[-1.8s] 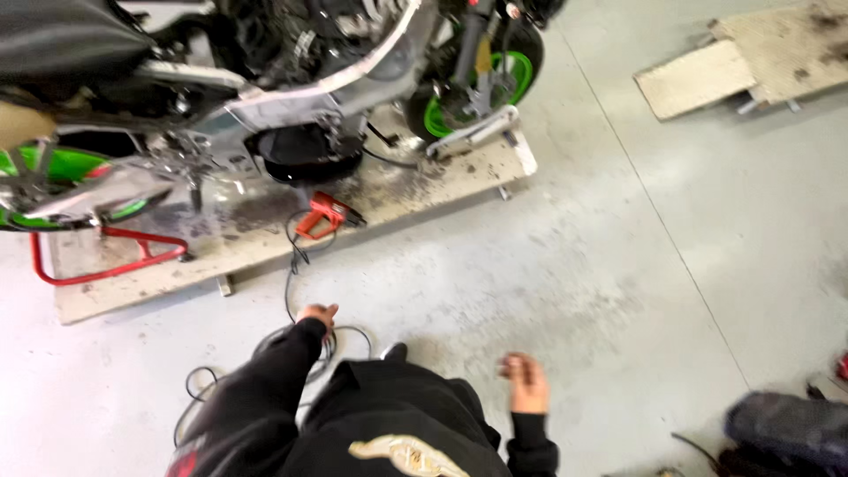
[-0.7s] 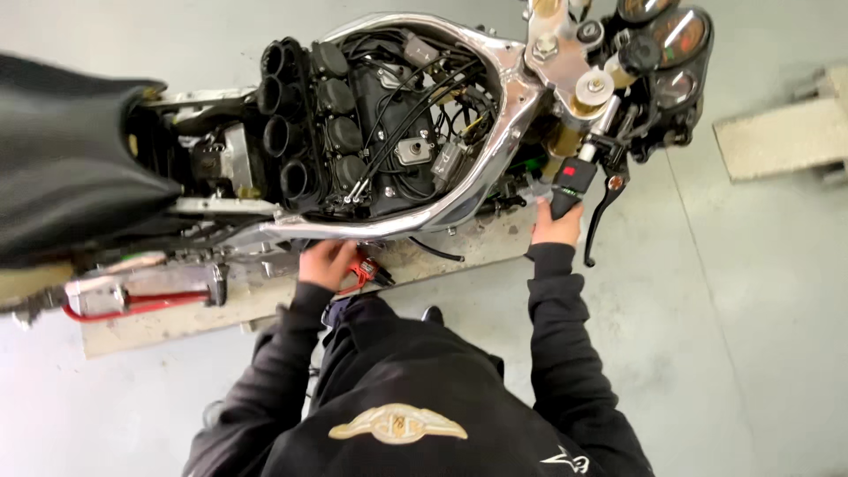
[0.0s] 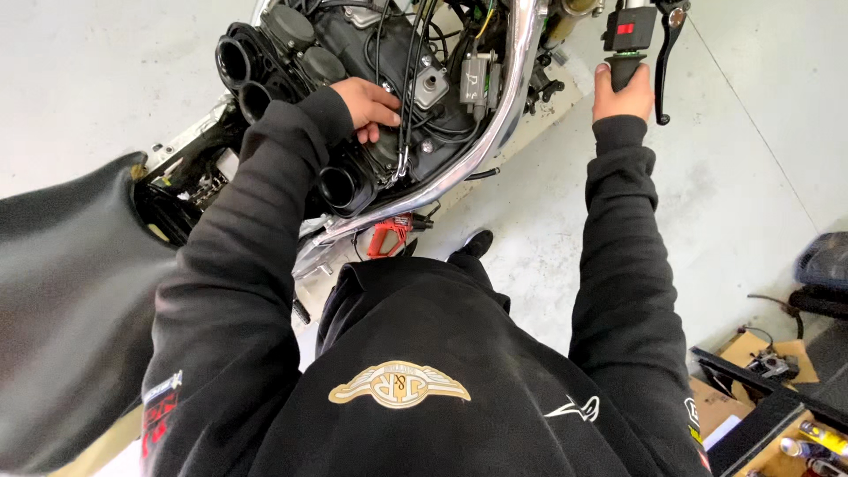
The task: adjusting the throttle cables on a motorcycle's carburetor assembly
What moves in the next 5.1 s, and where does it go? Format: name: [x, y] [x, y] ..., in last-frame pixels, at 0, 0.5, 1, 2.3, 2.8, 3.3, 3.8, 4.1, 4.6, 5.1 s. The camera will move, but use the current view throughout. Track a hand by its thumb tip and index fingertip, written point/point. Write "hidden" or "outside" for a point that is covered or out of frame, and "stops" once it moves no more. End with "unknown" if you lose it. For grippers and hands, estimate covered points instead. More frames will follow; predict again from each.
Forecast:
left hand: [397, 120]/[395, 105] [404, 127]/[400, 115] [403, 139]/[400, 121] [404, 139]/[394, 113] [403, 136]/[396, 113] [404, 138]/[399, 116] [413, 135]/[398, 121] stops
right hand: [603, 63]/[616, 74] [607, 60]/[623, 72] [604, 58]/[620, 71] [606, 60]/[620, 75] [604, 60]/[620, 69] [606, 61]/[632, 69] [619, 72]/[619, 66] [606, 98]/[605, 95] [630, 107]/[601, 106] [609, 125]/[588, 122]

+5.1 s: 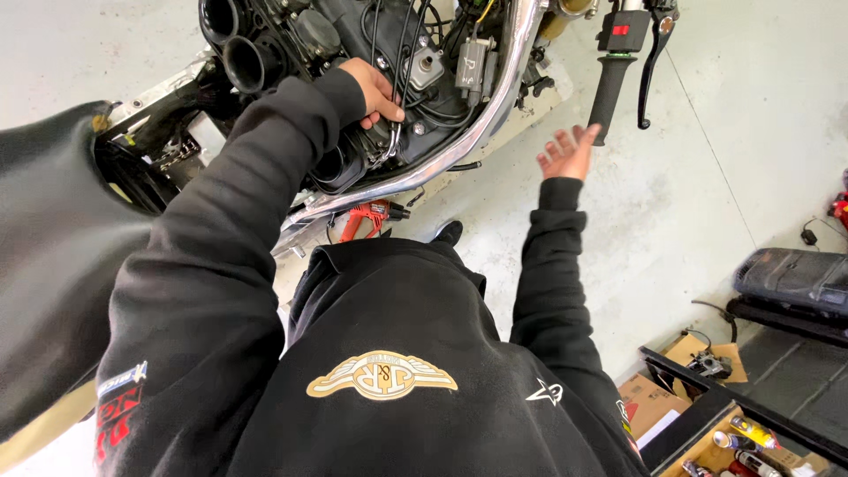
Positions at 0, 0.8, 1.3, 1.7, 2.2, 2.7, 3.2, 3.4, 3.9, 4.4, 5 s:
left hand: [404, 118]/[394, 106] [397, 118]/[400, 100] [401, 117]/[396, 96] [400, 116]/[395, 92] [406, 117]/[399, 103] [406, 112]/[396, 97] [408, 114]/[396, 103] [411, 113]/[393, 104] [406, 76]/[390, 103] [407, 83]/[399, 100] [405, 95]/[391, 97]
right hand: [598, 127]/[575, 124] [389, 154]/[402, 144] [392, 155]/[396, 148] [392, 158]/[397, 151] [388, 157]/[403, 157] [390, 157]/[401, 154] [410, 129]/[403, 130] [411, 99]/[407, 109] [405, 103]/[405, 116] [401, 105]/[403, 118] [392, 113]/[397, 121]

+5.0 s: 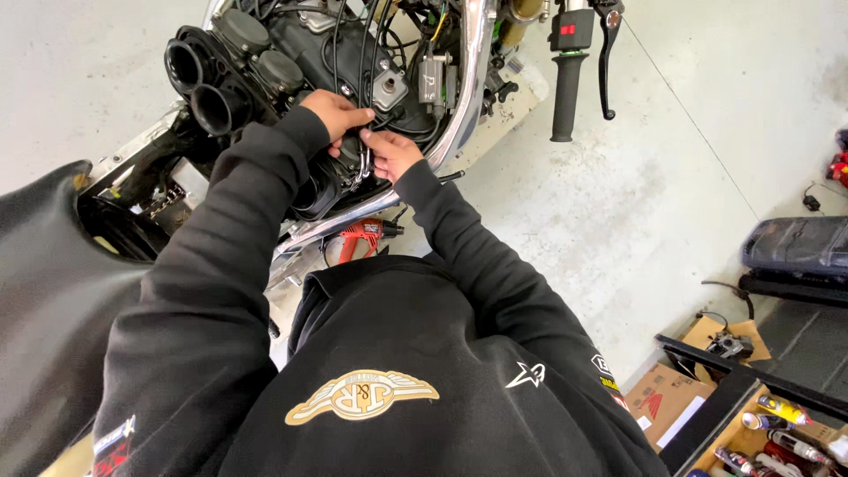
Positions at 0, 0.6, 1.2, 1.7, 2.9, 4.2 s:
left hand: [370, 117]/[359, 120] [373, 130]/[360, 135] stops
right hand: [361, 135]/[368, 143] [404, 135]/[392, 134] [561, 120]/[560, 116] [568, 117]/[560, 117] [560, 118]/[564, 112] [566, 117]/[558, 118]

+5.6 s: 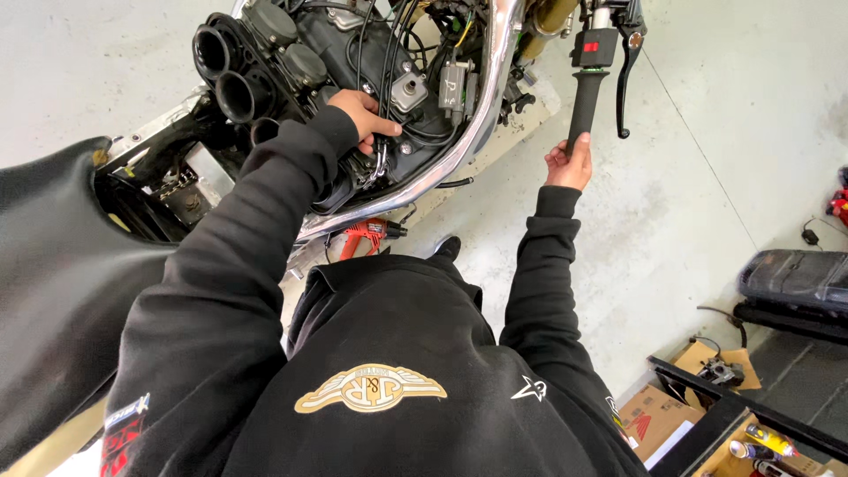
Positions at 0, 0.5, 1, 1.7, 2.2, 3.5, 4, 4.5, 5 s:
right hand: [584, 135]/[573, 137] [580, 133]/[581, 135] [588, 134]/[567, 137] [577, 134]/[580, 136] [585, 131]/[584, 135] [576, 94]/[577, 109] [580, 91]/[597, 94] [572, 84]/[572, 99] [570, 88]/[573, 96]

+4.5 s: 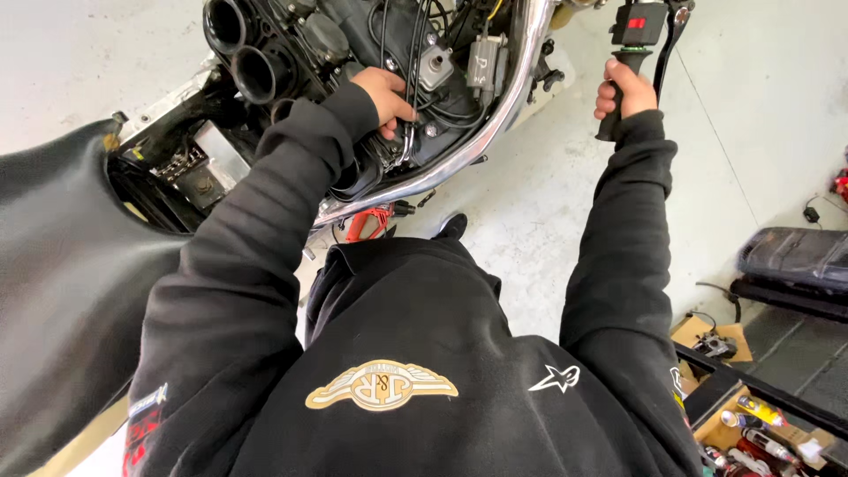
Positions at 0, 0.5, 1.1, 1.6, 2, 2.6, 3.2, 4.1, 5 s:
left hand: [415, 115]/[402, 84] [420, 118]/[403, 85] [432, 97]/[402, 81] [415, 112]/[400, 83] [426, 115]/[403, 89] [429, 102]/[403, 90] [422, 111]/[407, 93] stops
right hand: [609, 60]/[607, 77] [608, 64]/[609, 73] [603, 67]/[612, 77] [607, 66]/[605, 76] [602, 69]/[594, 73] [614, 60]/[622, 68] [604, 63]/[611, 71] [603, 62]/[609, 77] [613, 60]/[605, 77]

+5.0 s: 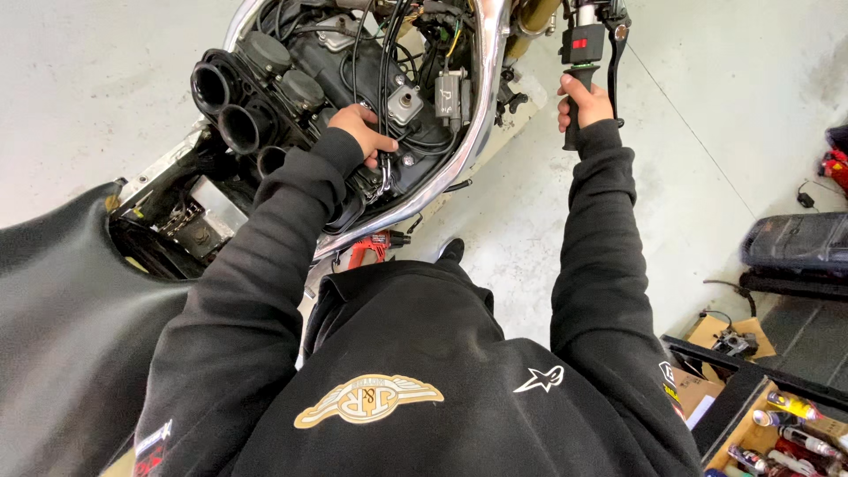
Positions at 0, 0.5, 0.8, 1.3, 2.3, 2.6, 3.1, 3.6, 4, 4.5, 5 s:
right hand: [564, 77]/[561, 93] [559, 77]/[563, 89] [560, 76]/[562, 85] [556, 77]/[559, 86] [563, 78]/[567, 91] [561, 75]/[562, 82] [561, 77]/[564, 88] [393, 176]/[406, 172] [391, 169]/[392, 179] stops

